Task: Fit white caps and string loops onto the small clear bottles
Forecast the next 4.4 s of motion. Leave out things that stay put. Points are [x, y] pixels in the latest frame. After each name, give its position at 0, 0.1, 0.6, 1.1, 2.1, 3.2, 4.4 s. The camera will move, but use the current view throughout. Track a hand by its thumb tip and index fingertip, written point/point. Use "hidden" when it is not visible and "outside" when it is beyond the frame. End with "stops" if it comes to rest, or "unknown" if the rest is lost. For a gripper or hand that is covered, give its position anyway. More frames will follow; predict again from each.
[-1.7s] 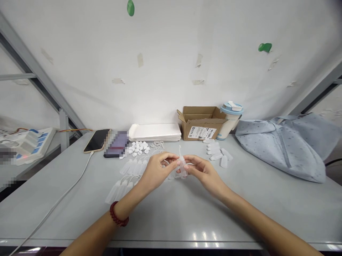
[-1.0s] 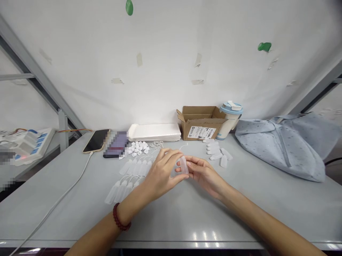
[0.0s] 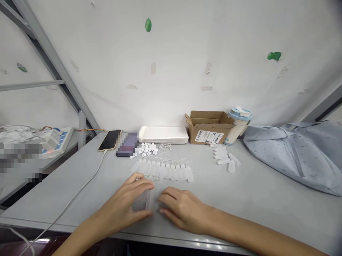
small clear bottle: [150, 201] [149, 200] [149, 195] [152, 193] stops
small clear bottle: [231, 166] [231, 166] [231, 166] [231, 166] [223, 161] [195, 181] [194, 184]
white string loop: hidden hidden hidden hidden hidden [180, 163] [188, 170]
left hand: [148, 210]/[156, 189] [147, 209]/[155, 190] [147, 202]/[157, 186] [150, 200]/[157, 182] [173, 157]/[176, 158] [176, 163]/[179, 166] [186, 170]/[189, 170]
right hand: [163, 211]/[159, 203] [159, 216]/[156, 207] [155, 212]/[155, 204] [162, 205]/[159, 200] [229, 164]/[217, 161] [195, 181]/[194, 177] [188, 185]/[186, 179]

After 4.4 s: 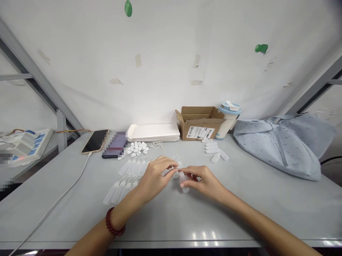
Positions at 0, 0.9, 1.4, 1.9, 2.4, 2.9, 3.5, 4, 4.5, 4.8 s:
small clear bottle: [184, 182] [186, 175] [188, 177] [187, 172] [185, 176] [183, 177] [182, 175] [185, 177] [174, 194] [153, 202]
white string loop: [178, 168] hidden hidden hidden [184, 170] [178, 169] [176, 167] [180, 163] [165, 177] [155, 185]
left hand: [177, 168]/[180, 168] outside unknown
right hand: [178, 184]/[177, 177] [183, 174]/[181, 168] [184, 176]/[182, 168] [184, 170]/[182, 164] [184, 179]/[183, 173] [180, 182]/[179, 173] [182, 181]/[180, 171] [182, 175]/[182, 170] [172, 188]/[171, 184] [163, 217]/[156, 198]

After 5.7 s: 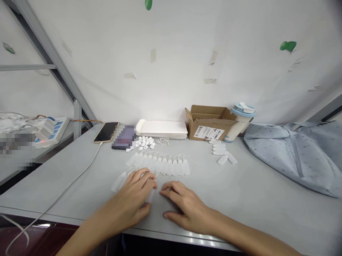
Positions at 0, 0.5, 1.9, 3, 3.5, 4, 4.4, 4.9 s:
small clear bottle: [150, 195] [151, 190] [160, 193] stops
small clear bottle: [222, 160] [222, 160] [222, 160] [220, 158] [199, 161] [199, 164] [199, 165] [195, 164]
left hand: [144, 200]/[156, 193] [140, 199]/[153, 184] [159, 154]/[160, 152] unknown
right hand: [166, 217]/[158, 194] [166, 218]/[156, 197] [187, 179]/[179, 175] [229, 161]/[218, 158] [199, 163]/[198, 158] [197, 167]/[198, 161] [196, 167]/[197, 162] [195, 170]/[191, 157]

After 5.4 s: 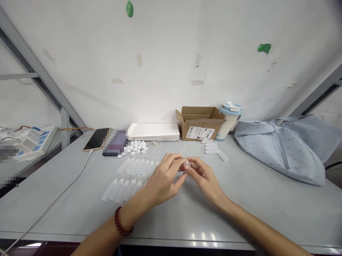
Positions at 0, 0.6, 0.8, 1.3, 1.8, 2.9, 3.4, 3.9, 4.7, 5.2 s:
small clear bottle: [185, 167] [166, 193] [152, 207] [147, 200] [148, 198] hidden hidden [149, 198] stops
small clear bottle: [211, 151] [211, 151] [211, 151] [211, 151] [211, 151] [211, 150] [210, 151] [205, 154] [181, 171] [180, 171]
white string loop: [182, 151] [170, 174] [156, 185] hidden hidden hidden hidden [154, 180] stops
white string loop: hidden hidden hidden hidden hidden hidden [156, 141] [164, 147] [176, 159] [177, 158]
left hand: [184, 173]/[189, 165] [163, 202]/[172, 181] [145, 219]/[159, 195] [142, 208]/[156, 189] [141, 206]/[155, 189] [145, 146]/[152, 147] [152, 143]/[159, 141] [160, 152]/[163, 153] [177, 166]/[174, 162] [178, 167]/[176, 162]
right hand: [187, 166]/[184, 162] [173, 191]/[166, 187] [167, 215]/[157, 203] [164, 224]/[152, 204] [164, 229]/[152, 206] [211, 146]/[205, 145] [217, 154]/[209, 150] [208, 157]/[203, 154] [183, 175]/[179, 165] [182, 176]/[179, 168]

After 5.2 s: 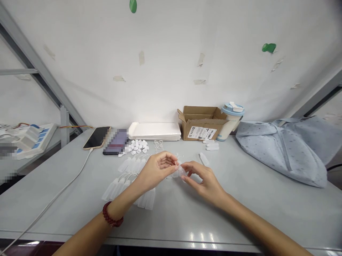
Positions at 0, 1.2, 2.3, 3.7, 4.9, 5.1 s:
small clear bottle: [182, 171] [184, 176] [162, 212] [158, 201] stops
small clear bottle: [205, 159] [205, 159] [205, 159] [210, 149] [204, 155] [198, 160]
white string loop: [178, 158] [179, 156] [166, 187] [163, 182] stops
white string loop: hidden hidden hidden [159, 144] [165, 142] [175, 151]
left hand: [180, 167]/[178, 162] [179, 169]/[179, 162] [157, 216]/[166, 206] [154, 145]/[158, 147] [157, 144]/[161, 143] [173, 153]/[176, 151]
right hand: [183, 176]/[180, 169] [182, 175]/[184, 170] [166, 202]/[166, 201] [214, 151]/[211, 148] [201, 157]/[199, 153] [194, 160]/[193, 157]

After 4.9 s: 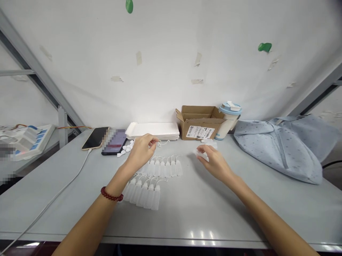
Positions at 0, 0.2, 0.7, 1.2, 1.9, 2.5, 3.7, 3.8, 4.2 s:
small clear bottle: [202, 154] [196, 159] [188, 163] [188, 163] [187, 164] [187, 162] [186, 172] [185, 177] [172, 199]
white string loop: [163, 142] [173, 150] [185, 151] [179, 151] [180, 151] [181, 149] [187, 151] [185, 156] [176, 181]
left hand: [155, 143]/[159, 143] [172, 152]/[174, 151] [182, 158]/[184, 155] [185, 159]/[187, 160] [185, 161]/[191, 159] [186, 161]/[188, 160] [189, 177]/[192, 164] [186, 183]/[190, 169] [171, 209]/[177, 187]
right hand: [199, 156]/[198, 152] [192, 160]/[191, 156] [188, 165]/[186, 161] [189, 165]/[187, 161] [188, 166]/[186, 161] [188, 166]/[185, 161] [187, 166]/[184, 163] [184, 170]/[182, 169] [170, 195]/[169, 193]

